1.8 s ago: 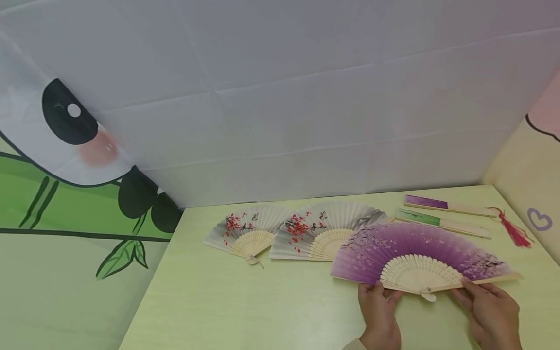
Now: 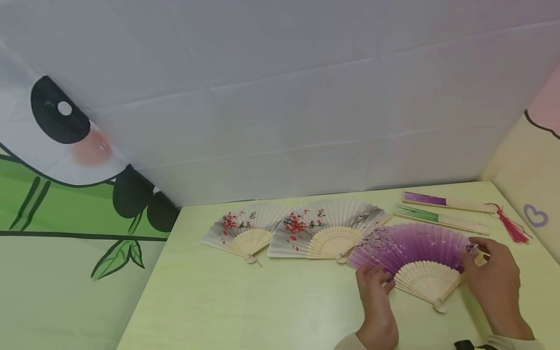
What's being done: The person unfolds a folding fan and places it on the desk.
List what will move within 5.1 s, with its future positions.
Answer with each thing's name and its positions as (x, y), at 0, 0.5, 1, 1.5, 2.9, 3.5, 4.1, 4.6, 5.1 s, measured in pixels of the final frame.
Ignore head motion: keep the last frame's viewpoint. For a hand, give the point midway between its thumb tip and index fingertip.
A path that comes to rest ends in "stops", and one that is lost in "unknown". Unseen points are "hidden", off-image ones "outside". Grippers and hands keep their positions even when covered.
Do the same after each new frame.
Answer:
purple folding fan without tassel: (419, 260) (453, 263) stops
green folding fan: (439, 220) (439, 220) (439, 220) (439, 219) (405, 228) (394, 248) (383, 244) (371, 241) (358, 238)
left hand: (370, 267) (378, 253) (388, 242) (393, 238) (397, 230) (386, 244) (362, 248) (341, 249) (319, 253)
right hand: (460, 246) (446, 222) (439, 216) (439, 218) (404, 233) (389, 242) (389, 246) (389, 249) (380, 253)

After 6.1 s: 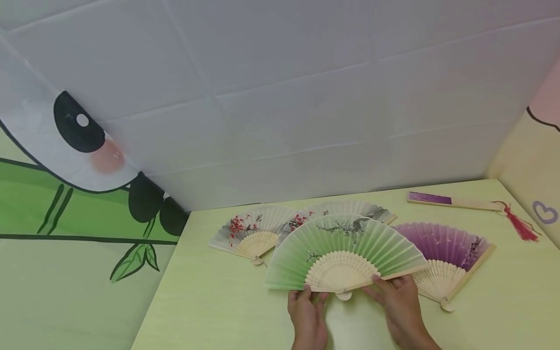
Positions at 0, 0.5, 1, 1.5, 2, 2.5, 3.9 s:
green folding fan: (343, 251) (335, 268) (335, 277) (337, 285) (332, 285) stops
left hand: (299, 278) (287, 290) (275, 298) (250, 306) (239, 305) (246, 289) (352, 249)
right hand: (369, 267) (364, 283) (365, 291) (366, 300) (381, 310) (420, 272) (455, 209)

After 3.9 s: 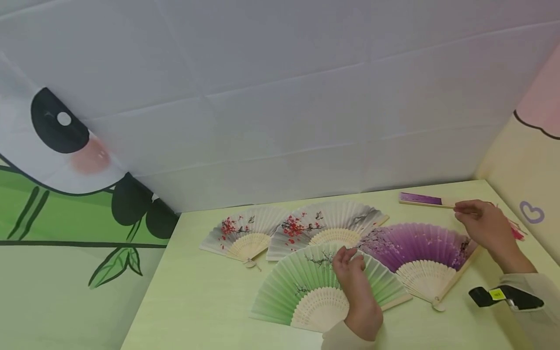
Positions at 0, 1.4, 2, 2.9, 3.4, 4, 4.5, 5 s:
purple folding fan with red tassel: (444, 202) hidden (440, 210) (401, 219) (391, 240) (381, 249) (370, 245) (358, 240)
left hand: (346, 250) (388, 233) (398, 230) (386, 217) (382, 235) (361, 245) (341, 246) (321, 246)

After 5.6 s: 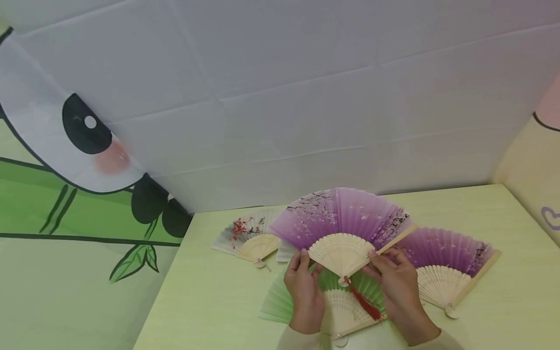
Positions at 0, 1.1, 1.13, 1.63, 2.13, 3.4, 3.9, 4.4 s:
purple folding fan with red tassel: (341, 233) (293, 237) (292, 238) (264, 251) (240, 265) (230, 283) stops
left hand: (299, 246) (248, 258) (246, 259) (218, 273) (197, 289) (184, 310) unknown
right hand: (365, 251) (319, 258) (318, 259) (290, 270) (270, 287) (256, 294) (253, 302) (254, 307)

